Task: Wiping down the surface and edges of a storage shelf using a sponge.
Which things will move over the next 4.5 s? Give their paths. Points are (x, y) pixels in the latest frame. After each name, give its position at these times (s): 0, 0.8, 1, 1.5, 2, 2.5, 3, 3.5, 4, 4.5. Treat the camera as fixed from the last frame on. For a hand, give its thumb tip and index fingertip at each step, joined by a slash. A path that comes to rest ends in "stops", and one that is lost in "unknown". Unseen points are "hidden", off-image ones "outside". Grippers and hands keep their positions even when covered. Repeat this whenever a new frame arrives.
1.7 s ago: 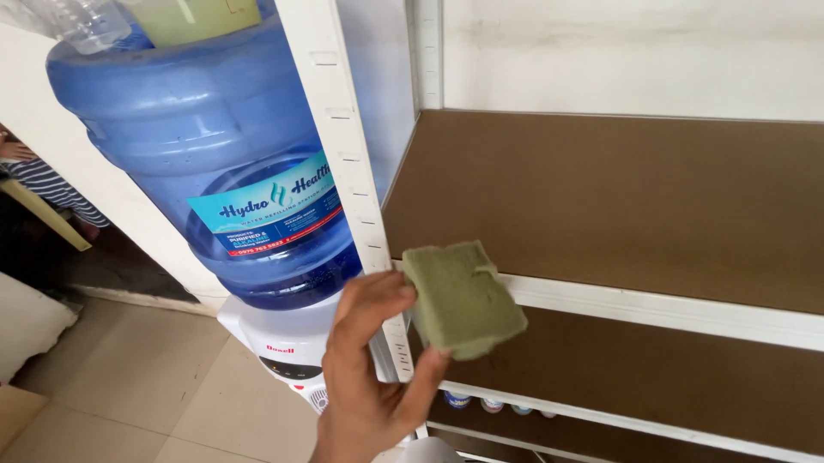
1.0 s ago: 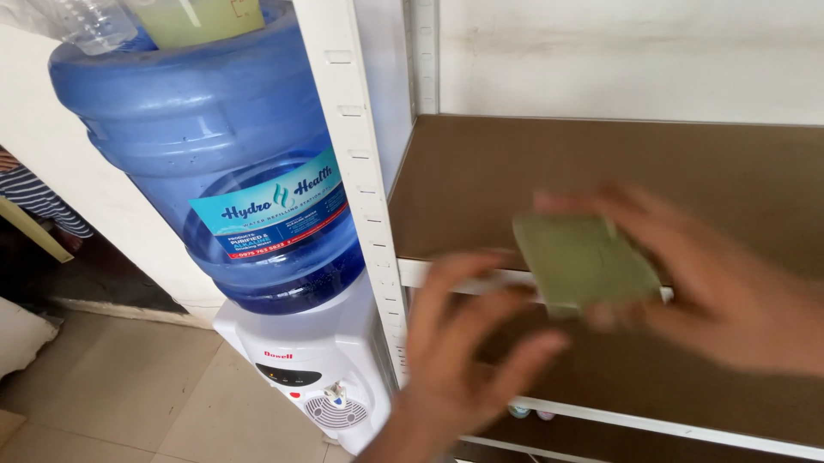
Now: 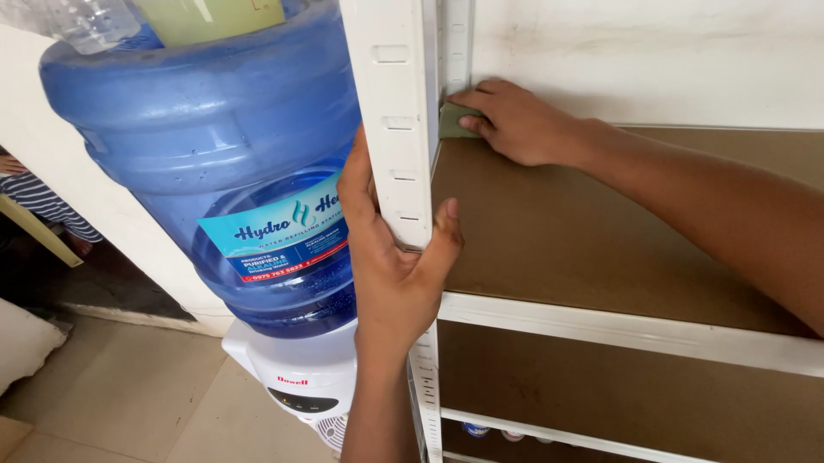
green sponge: (457, 120) (467, 228) (455, 254) (522, 111) (507, 117) (508, 180) (520, 261) (532, 129) (510, 115) (476, 169)
left hand: (450, 216)/(372, 132) (445, 199)/(365, 130) (447, 200)/(366, 130) (449, 204)/(372, 134) (451, 206)/(375, 134) (447, 205)/(360, 126) (440, 198)/(398, 142) (443, 200)/(401, 142) (451, 205)/(406, 140) (449, 200)/(400, 135)
right hand: (467, 124)/(451, 101) (460, 240)/(443, 230) (469, 258)/(451, 254) (531, 124)/(510, 72) (510, 131)/(502, 102) (513, 196)/(502, 172) (535, 274)/(505, 243) (537, 146)/(521, 96) (513, 129)/(505, 93) (478, 187)/(471, 154)

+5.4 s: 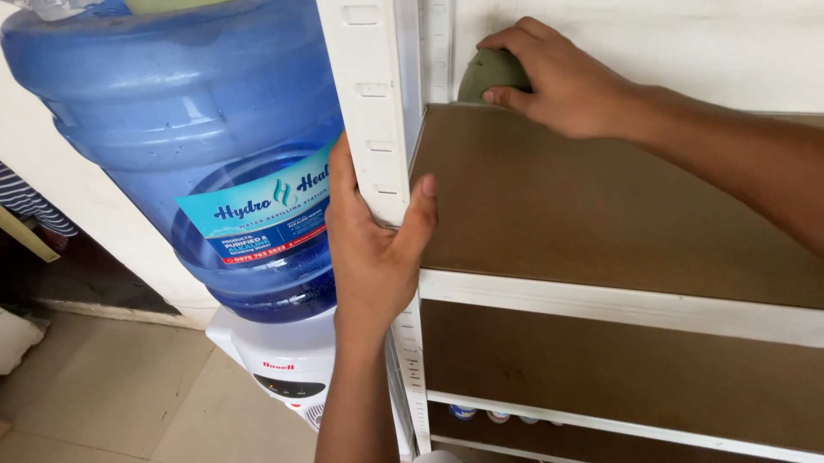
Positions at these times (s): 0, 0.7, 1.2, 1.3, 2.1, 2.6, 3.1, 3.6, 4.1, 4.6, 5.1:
green sponge: (489, 77) (443, 108) (449, 187) (449, 207) (542, 76) (520, 107) (523, 172) (550, 271) (485, 200) (583, 228) (613, 89)
left hand: (425, 188)/(375, 123) (428, 193)/(377, 123) (426, 188)/(366, 119) (423, 187)/(362, 120) (418, 193)/(372, 131) (421, 196)/(377, 136) (413, 191)/(367, 129) (412, 187)/(365, 124) (411, 190)/(363, 127) (545, 263)/(499, 181) (558, 101)/(605, 25)
right hand: (494, 98)/(487, 51) (448, 119)/(443, 99) (444, 201)/(425, 189) (440, 218)/(421, 210) (548, 89)/(529, 45) (524, 114)/(518, 94) (535, 178)/(524, 161) (556, 250)/(535, 238) (496, 207)/(490, 186) (591, 243)/(580, 175) (708, 109)/(721, 37)

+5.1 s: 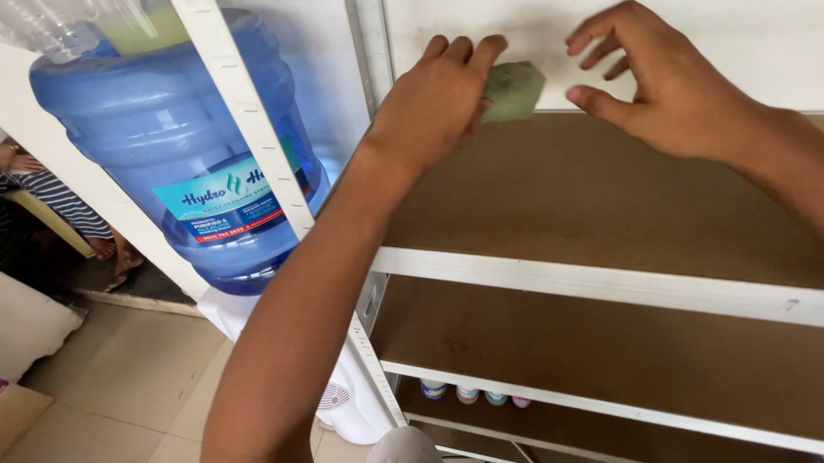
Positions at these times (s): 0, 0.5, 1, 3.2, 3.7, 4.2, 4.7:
green sponge: (511, 91) (484, 117) (498, 119) (503, 156) (520, 150) (526, 154) (522, 99)
left hand: (473, 103)/(495, 43) (448, 131)/(481, 106) (470, 132)/(503, 100) unknown
right hand: (580, 104)/(580, 48) (619, 142)/(607, 125) (616, 132)/(602, 125) (542, 183)/(517, 130) (560, 172)/(531, 121) (546, 174)/(535, 119) (548, 123)/(530, 65)

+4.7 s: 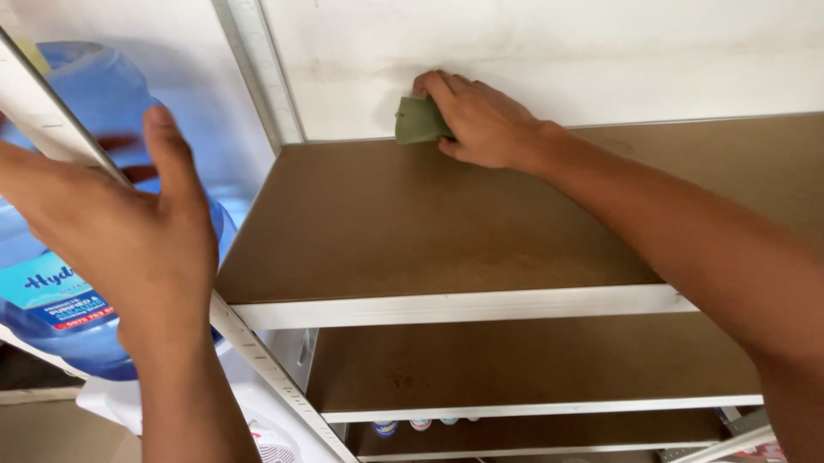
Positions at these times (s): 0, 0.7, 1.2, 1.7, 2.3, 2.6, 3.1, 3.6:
green sponge: (421, 120) (427, 154) (430, 232) (397, 156) (366, 166) (355, 222) (302, 214) (307, 285)
left hand: (151, 113)/(43, 106) (115, 137)/(63, 129) (125, 158)/(25, 94) (155, 180)/outside (180, 177)/(23, 89) (174, 172)/(65, 84) (149, 164)/outside (151, 165)/(28, 88)
right hand: (450, 140)/(423, 87) (441, 167)/(431, 149) (454, 249)/(433, 224) (417, 176)/(396, 136) (380, 175)/(366, 153) (373, 225)/(355, 209) (323, 219)/(293, 195) (341, 273)/(303, 269)

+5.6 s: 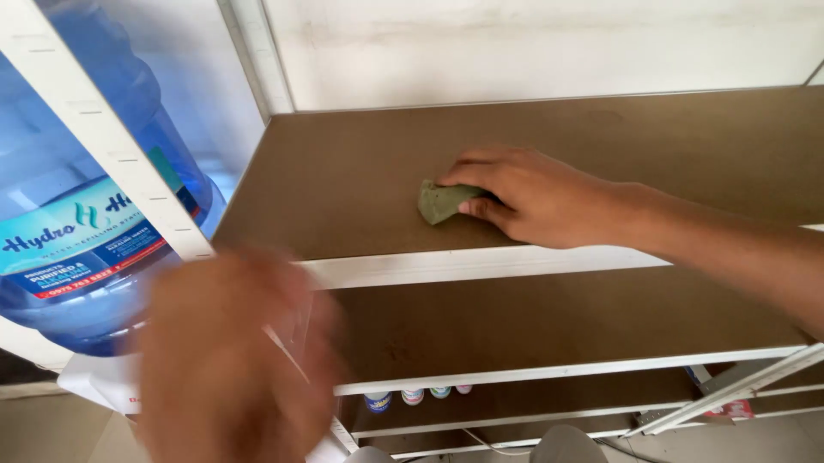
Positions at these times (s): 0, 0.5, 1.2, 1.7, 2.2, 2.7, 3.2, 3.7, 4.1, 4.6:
green sponge: (445, 201) (491, 241) (456, 97) (468, 121) (494, 183) (525, 248) (520, 85) (516, 103) (524, 111) (571, 182)
right hand: (470, 207)/(445, 187) (516, 234)/(475, 223) (475, 107)/(455, 75) (485, 127)/(466, 110) (518, 192)/(494, 173) (546, 243)/(523, 241) (598, 55)/(599, 47) (585, 111)/(579, 102) (582, 113)/(578, 104) (587, 110)/(583, 98)

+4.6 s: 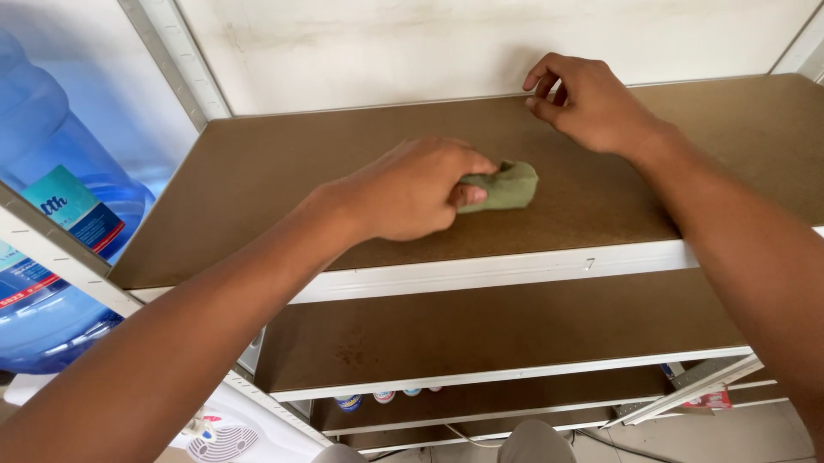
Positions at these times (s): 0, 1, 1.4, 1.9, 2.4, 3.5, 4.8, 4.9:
green sponge: (502, 188) (451, 229) (371, 125) (320, 122) (389, 236) (420, 190) (534, 145) (495, 89)
left hand: (469, 190)/(460, 208) (417, 235)/(439, 207) (338, 135)/(359, 109) (294, 139)/(293, 117) (345, 248)/(367, 225) (386, 200)/(402, 161) (509, 158)/(520, 112) (473, 113)/(484, 51)

